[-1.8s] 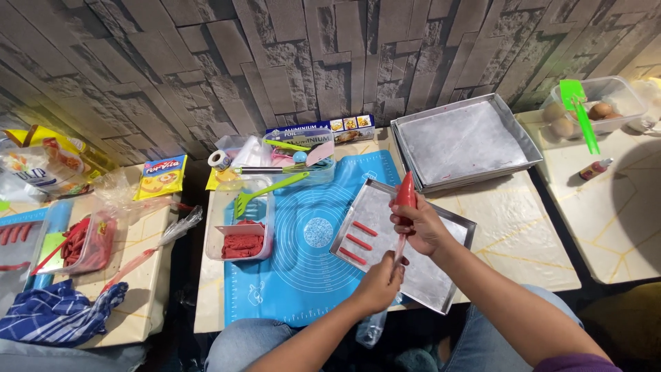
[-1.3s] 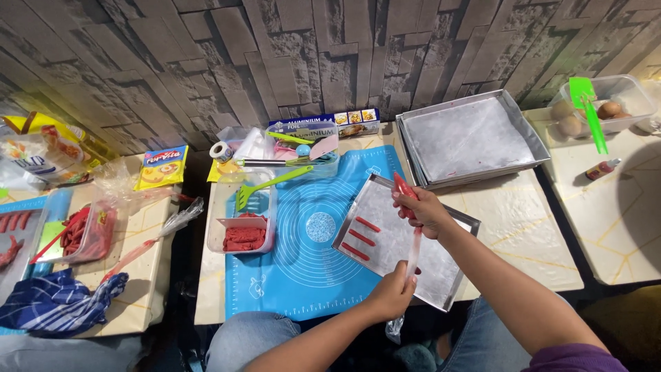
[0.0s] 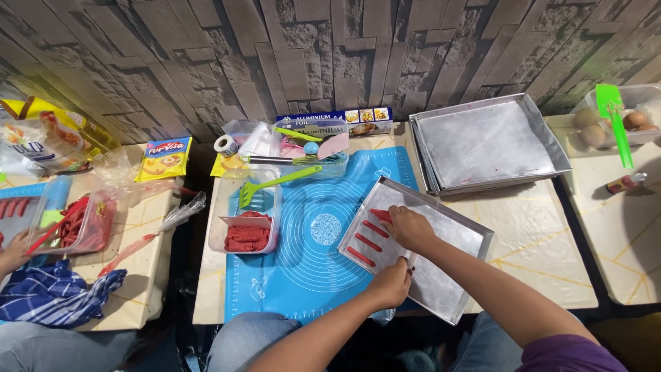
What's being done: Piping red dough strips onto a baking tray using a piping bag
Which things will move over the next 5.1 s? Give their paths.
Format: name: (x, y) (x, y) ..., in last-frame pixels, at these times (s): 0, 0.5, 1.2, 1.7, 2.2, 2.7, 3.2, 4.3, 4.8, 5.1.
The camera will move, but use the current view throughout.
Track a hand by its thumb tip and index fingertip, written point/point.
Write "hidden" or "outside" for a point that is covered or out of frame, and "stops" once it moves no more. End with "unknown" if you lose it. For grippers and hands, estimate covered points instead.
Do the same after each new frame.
piping bag with red dough: (389, 218) (390, 219) (391, 221) (393, 223) (398, 225) (401, 227) (403, 228) (406, 231) (413, 233) (426, 216)
left hand: (406, 275)/(404, 271) (409, 275)/(403, 270) (408, 276)/(405, 269) (411, 278)/(408, 271) (415, 281)/(413, 276) (418, 283)/(415, 280) (420, 284)/(416, 279) (426, 286)/(420, 278) (428, 287)/(422, 276) (428, 290)/(426, 282)
right hand: (385, 222)/(394, 217) (383, 224)/(397, 220) (387, 226)/(399, 223) (390, 229)/(402, 225) (394, 231)/(406, 227) (398, 232)/(408, 230) (401, 233)/(411, 231) (406, 234)/(413, 235) (411, 237)/(418, 233) (410, 224)/(418, 205)

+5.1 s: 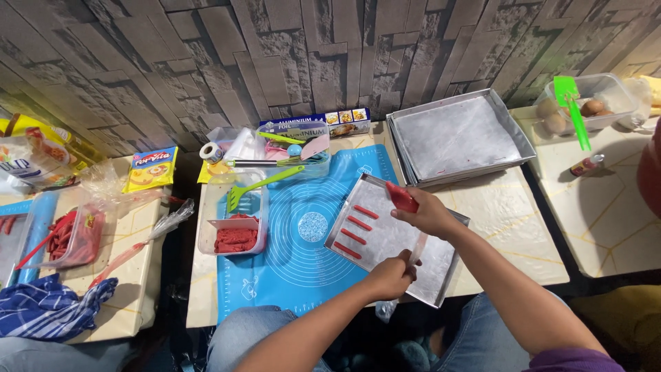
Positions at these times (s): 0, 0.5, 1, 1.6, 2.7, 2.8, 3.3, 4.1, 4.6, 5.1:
piping bag with red dough: (406, 204) (397, 211) (396, 207) (395, 208) (398, 211) (400, 211) (399, 212) (396, 212) (388, 209) (397, 211)
left hand: (413, 273)/(411, 267) (399, 236)/(406, 241) (400, 240)/(407, 257) (398, 242)/(404, 256) (388, 239)/(389, 246) (386, 238)/(386, 244) (396, 227)/(395, 241) (390, 233)/(391, 240) (389, 225)/(394, 236) (392, 223)/(394, 239)
right hand: (391, 212)/(399, 194) (380, 218)/(385, 205) (381, 201)/(382, 203) (380, 202)/(383, 208) (398, 189)/(385, 201) (401, 189)/(388, 199) (406, 185)/(386, 197) (410, 184)/(389, 193) (390, 194)/(381, 186) (394, 192)/(392, 194)

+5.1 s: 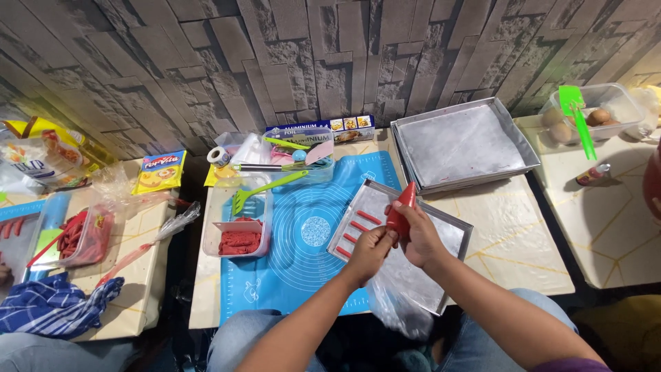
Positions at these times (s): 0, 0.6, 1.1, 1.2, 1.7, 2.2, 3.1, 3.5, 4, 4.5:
piping bag with red dough: (400, 218) (403, 224) (386, 212) (393, 215) (397, 217) (394, 213) (386, 211) (393, 218) (411, 213) (417, 208)
left hand: (394, 230)/(396, 246) (401, 245)/(394, 259) (375, 228)/(384, 243) (385, 237)/(391, 249) (392, 237)/(383, 258) (380, 234)/(388, 250) (381, 231)/(382, 247) (392, 247)/(389, 261) (393, 260)/(396, 261) (398, 275)/(395, 268)
right hand: (397, 200)/(395, 201) (401, 200)/(400, 210) (389, 215)/(386, 194) (391, 214)/(387, 198) (385, 208)/(385, 205) (377, 220)/(384, 209) (378, 226)/(381, 205) (383, 216)/(385, 214) (402, 200)/(404, 198) (402, 221)/(404, 201)

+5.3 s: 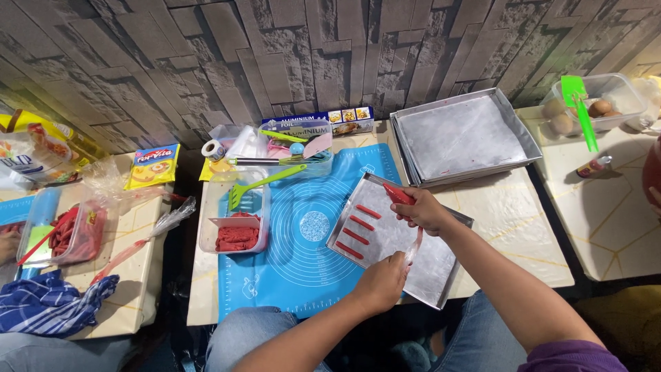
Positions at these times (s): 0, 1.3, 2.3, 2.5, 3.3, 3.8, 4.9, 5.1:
piping bag with red dough: (404, 202) (382, 201) (380, 204) (381, 204) (384, 205) (387, 206) (394, 209) (394, 209)
left hand: (405, 268)/(401, 267) (397, 245)/(394, 246) (400, 248)/(394, 249) (401, 250)/(396, 249) (407, 251)/(400, 250) (409, 252)/(403, 253) stops
right hand: (392, 209)/(392, 197) (376, 205)/(385, 202) (377, 209)/(386, 205) (380, 211)/(386, 206) (388, 213)/(392, 209) (388, 212)/(394, 211) (398, 214)/(400, 213) (397, 214)/(400, 213)

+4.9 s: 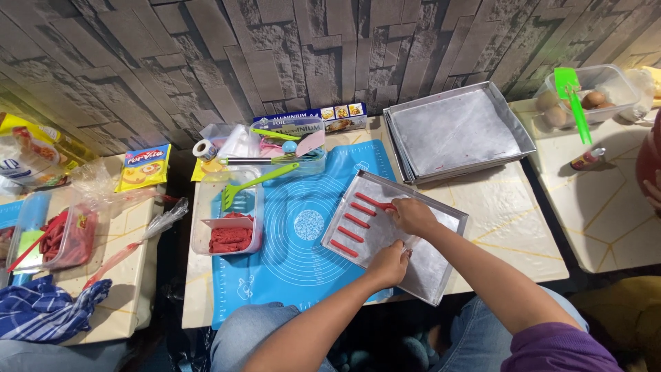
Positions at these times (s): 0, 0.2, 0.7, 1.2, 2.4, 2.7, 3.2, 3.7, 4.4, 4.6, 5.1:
piping bag with red dough: (389, 208) (390, 208) (395, 210) (404, 199) (412, 197) (412, 199) (406, 201) (386, 214) (386, 213) (395, 207) (383, 198)
left hand: (408, 253)/(403, 253) (409, 254)/(403, 252) (409, 252)/(404, 251) (409, 253)/(407, 253) (393, 270)/(389, 265) (393, 268)/(390, 261) (390, 270)/(387, 264) (376, 277)/(380, 268) (375, 281)/(380, 269) (380, 283)/(386, 273) (392, 254)/(391, 250)
right hand: (393, 213)/(395, 212) (393, 213)/(396, 212) (394, 214)/(400, 213) (394, 211)/(401, 195) (401, 207)/(398, 194) (395, 210)/(395, 193) (390, 210)/(392, 199) (374, 228)/(378, 212) (377, 227)/(380, 210) (386, 218)/(387, 204) (373, 203)/(385, 198)

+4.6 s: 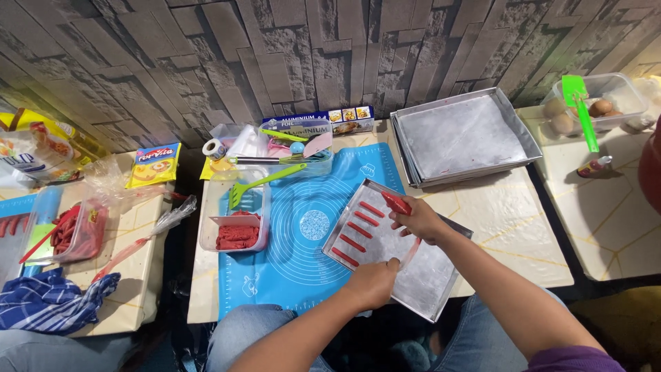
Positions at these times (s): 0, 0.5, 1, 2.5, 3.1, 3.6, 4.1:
piping bag with red dough: (401, 208) (388, 199) (383, 198) (386, 199) (391, 202) (393, 204) (396, 206)
left hand: (384, 283)/(390, 273) (397, 254)/(396, 251) (396, 252)/(396, 248) (401, 255)/(401, 248) (402, 258)/(402, 248) (406, 259)/(405, 250) (408, 260)/(406, 251)
right hand: (392, 219)/(393, 205) (378, 203)/(390, 199) (379, 202)/(388, 200) (388, 205)/(393, 202) (392, 207)/(396, 203) (394, 209)/(401, 208) (398, 210)/(403, 210)

